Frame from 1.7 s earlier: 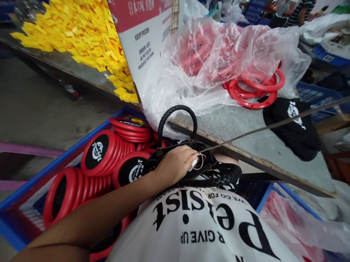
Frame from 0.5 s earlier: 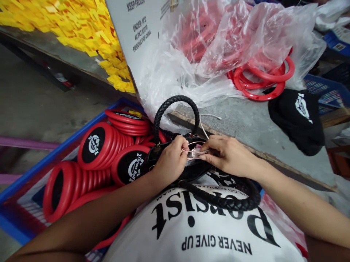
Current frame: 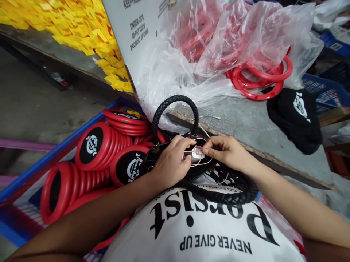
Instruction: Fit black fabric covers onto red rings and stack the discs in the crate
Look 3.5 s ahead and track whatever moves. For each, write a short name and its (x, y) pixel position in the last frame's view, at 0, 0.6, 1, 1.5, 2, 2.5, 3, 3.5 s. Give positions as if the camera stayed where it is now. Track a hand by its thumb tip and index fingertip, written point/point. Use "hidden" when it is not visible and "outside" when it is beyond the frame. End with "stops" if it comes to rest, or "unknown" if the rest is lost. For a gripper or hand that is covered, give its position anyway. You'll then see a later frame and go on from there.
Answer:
left hand: (185, 155)/(196, 147) (190, 153)/(193, 157) (191, 155)/(193, 154) (203, 168)/(200, 164) (194, 157)/(192, 159) (196, 163)/(202, 162) (195, 167)/(205, 159) (190, 166)/(201, 163)
right hand: (202, 150)/(204, 155) (203, 148)/(208, 154) (207, 146)/(209, 151) (206, 148)/(208, 153) (205, 152)/(206, 157) (210, 148)/(212, 153) (208, 142)/(210, 147) (200, 158)/(195, 149)

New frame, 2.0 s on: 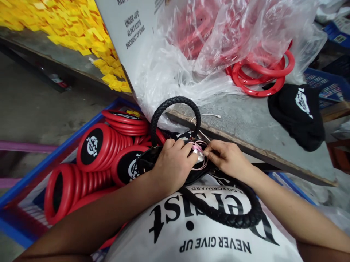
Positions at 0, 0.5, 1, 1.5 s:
left hand: (194, 157)/(192, 159) (196, 163)/(202, 162) (195, 167)/(205, 159) (190, 166)/(201, 162)
right hand: (205, 152)/(206, 156) (210, 148)/(212, 153) (208, 142)/(210, 146) (200, 158)/(195, 149)

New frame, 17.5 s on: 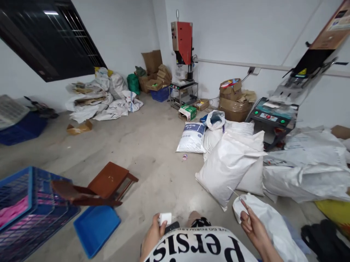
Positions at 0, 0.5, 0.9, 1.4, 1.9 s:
white charger plug: hidden hidden hidden (165, 101) (181, 91)
white charging cable: (244, 206) (189, 132) (177, 117) (183, 98) (184, 87)
black smartphone: hidden hidden hidden (166, 104) (179, 93)
right hand: (245, 207)/(240, 201) (190, 130)/(189, 131) (181, 113)/(182, 113) (182, 97)/(182, 99) (182, 87)/(182, 89)

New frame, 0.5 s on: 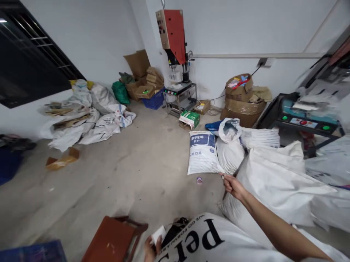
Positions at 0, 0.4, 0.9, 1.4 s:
white charger plug: hidden hidden (168, 118) (184, 99)
white charging cable: (223, 176) (195, 147) (192, 111) (188, 94)
black smartphone: hidden hidden (169, 122) (182, 102)
right hand: (224, 174)/(221, 174) (199, 140)/(200, 140) (190, 111)/(191, 113) (184, 94)/(185, 96)

